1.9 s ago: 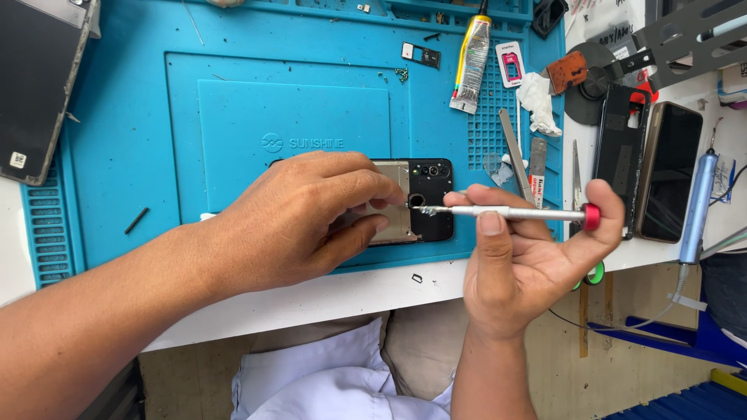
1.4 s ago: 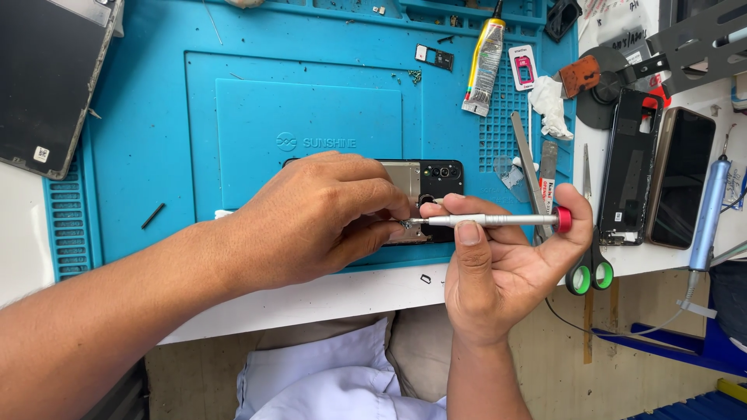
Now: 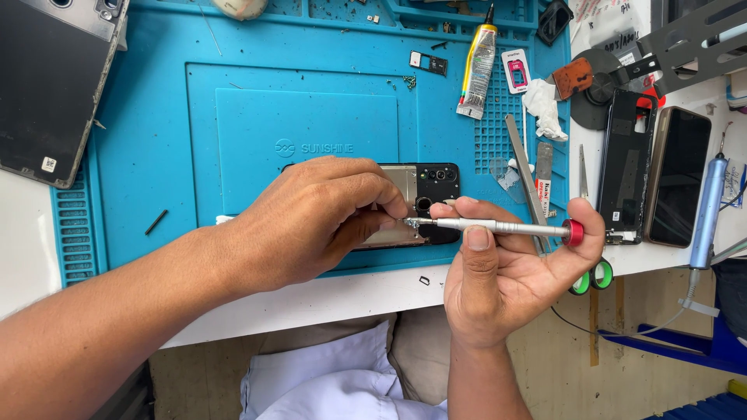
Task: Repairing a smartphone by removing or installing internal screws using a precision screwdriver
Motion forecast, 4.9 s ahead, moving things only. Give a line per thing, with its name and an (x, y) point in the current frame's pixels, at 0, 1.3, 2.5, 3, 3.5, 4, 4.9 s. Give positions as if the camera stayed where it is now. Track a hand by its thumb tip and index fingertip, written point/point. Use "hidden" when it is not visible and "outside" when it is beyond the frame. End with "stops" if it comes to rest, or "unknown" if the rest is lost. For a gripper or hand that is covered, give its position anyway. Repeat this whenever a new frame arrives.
silver precision screwdriver with red cap: (495, 226) (489, 239) (540, 246) (526, 221) (532, 209) stops
left hand: (378, 215)/(397, 213) (395, 229)/(400, 217) (382, 234)/(401, 199) (378, 231)/(401, 199) (379, 232)/(403, 198) (381, 230)/(406, 198) (385, 222)/(405, 196)
right hand: (477, 229)/(569, 208) (468, 239)/(563, 229) (526, 241)/(617, 242) (488, 221)/(578, 198) (515, 216)/(583, 179) (518, 213)/(579, 180) (508, 218)/(576, 187)

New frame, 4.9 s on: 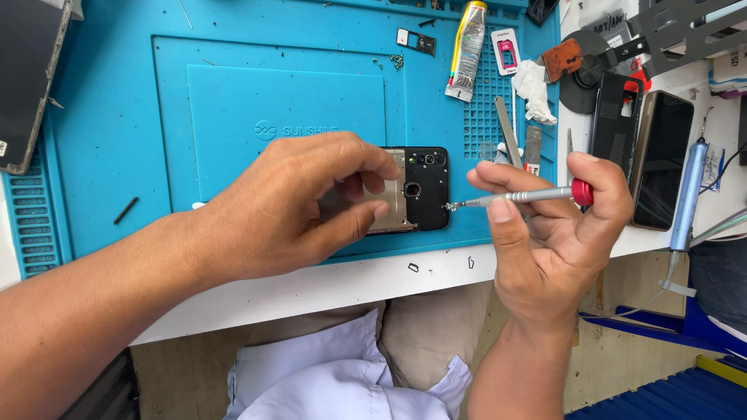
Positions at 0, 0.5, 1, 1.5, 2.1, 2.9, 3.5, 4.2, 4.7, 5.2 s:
silver precision screwdriver with red cap: (522, 197) (512, 200) (514, 204) (533, 214) (487, 228) (502, 236) (503, 245) (490, 254) (495, 240) (492, 240)
left hand: (373, 207)/(393, 179) (190, 7)/(232, 30) (272, 77)/(302, 89) (364, 189)/(374, 176) (390, 229)/(393, 219) (381, 210)/(390, 211) (379, 206)/(399, 210) (377, 205)/(393, 210) (386, 215)/(395, 213) (372, 224)/(403, 193)
right hand: (498, 202)/(568, 168) (484, 201)/(559, 172) (482, 199)/(563, 179) (513, 203)/(618, 185) (466, 232)/(569, 198) (493, 236)/(606, 227) (488, 241)/(601, 250) (476, 247)/(571, 264) (477, 237)/(580, 234) (474, 238)/(566, 218)

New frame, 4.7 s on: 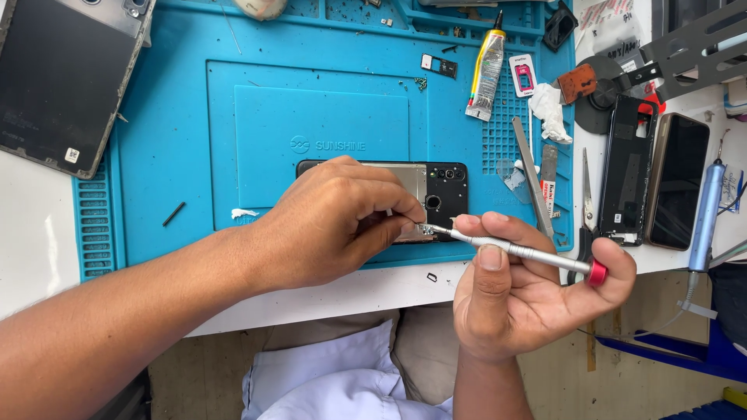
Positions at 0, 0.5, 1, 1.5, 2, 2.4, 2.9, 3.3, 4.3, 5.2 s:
silver precision screwdriver with red cap: (514, 250) (511, 250) (488, 242) (500, 235) (506, 230) (496, 232) stops
left hand: (409, 224)/(417, 222) (394, 232)/(425, 204) (400, 233)/(424, 201) (392, 234)/(424, 199) (395, 228)/(424, 204) (394, 228)/(428, 201) (396, 230)/(425, 199) (396, 230)/(425, 201) (420, 247)/(435, 225) (416, 234)/(418, 230)
right hand: (495, 247)/(596, 246) (493, 248)/(582, 230) (463, 253)/(538, 219) (465, 233)/(547, 215) (473, 243)/(547, 207) (460, 236)/(536, 210) (464, 237)/(533, 210) (464, 241)/(536, 222) (476, 240)/(565, 220) (477, 239)/(561, 215)

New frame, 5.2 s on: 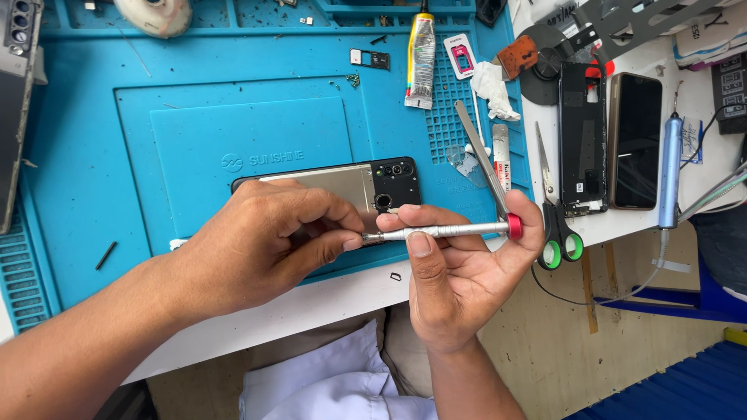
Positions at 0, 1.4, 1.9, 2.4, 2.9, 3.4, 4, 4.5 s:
silver precision screwdriver with red cap: (442, 231) (444, 243) (466, 232) (471, 242) (453, 235) (454, 228) (458, 221) (451, 232)
left hand: (358, 241)/(361, 237) (340, 224)/(332, 242) (331, 221)/(347, 223) (331, 218)/(349, 209) (332, 218)/(350, 206) (335, 219)/(350, 210) stops
right hand: (420, 239)/(501, 202) (422, 244)/(517, 229) (453, 234)/(555, 215) (456, 239)/(547, 217) (436, 238)/(514, 206) (439, 243)/(501, 203) (451, 220)/(506, 187) (447, 231)/(494, 202)

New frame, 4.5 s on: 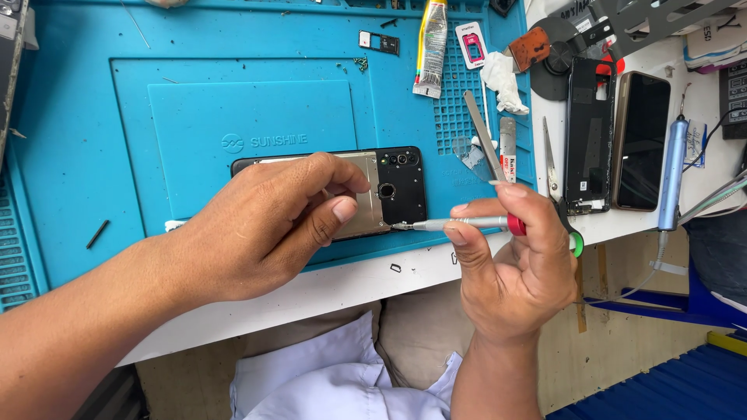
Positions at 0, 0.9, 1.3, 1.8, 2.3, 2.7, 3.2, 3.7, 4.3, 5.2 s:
silver precision screwdriver with red cap: (460, 223) (473, 223) (471, 233) (471, 234) (464, 241) (462, 246) (474, 238) (472, 236) (471, 234) (447, 219)
left hand: (348, 205)/(358, 196) (355, 214)/(357, 203) (363, 241)/(374, 226) (364, 242)/(366, 235) (363, 243)/(364, 234) (363, 242)/(365, 236) (353, 244)/(370, 225) stops
right hand: (456, 223)/(506, 194) (472, 227)/(547, 188) (477, 238)/(564, 200) (478, 237)/(568, 207) (464, 246)/(551, 216) (459, 252)/(546, 223) (475, 238)/(554, 215) (474, 236)/(543, 211) (473, 236)/(541, 210) (440, 229)/(481, 185)

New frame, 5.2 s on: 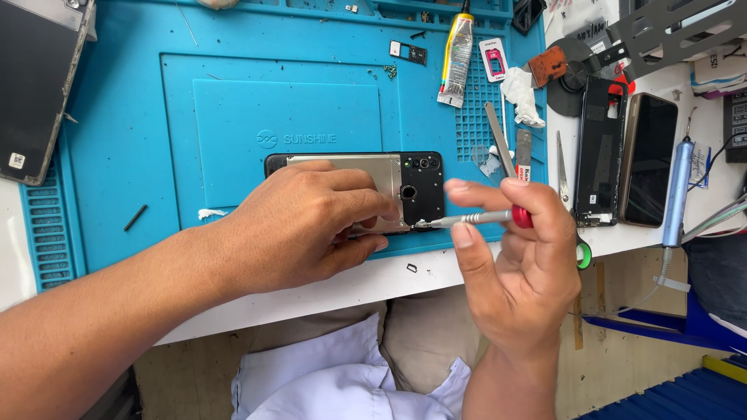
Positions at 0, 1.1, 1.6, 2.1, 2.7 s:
right hand: (464, 228)/(508, 187) (441, 234)/(482, 192) (440, 229)/(477, 188) (441, 232)/(478, 191) (446, 223)/(499, 194)

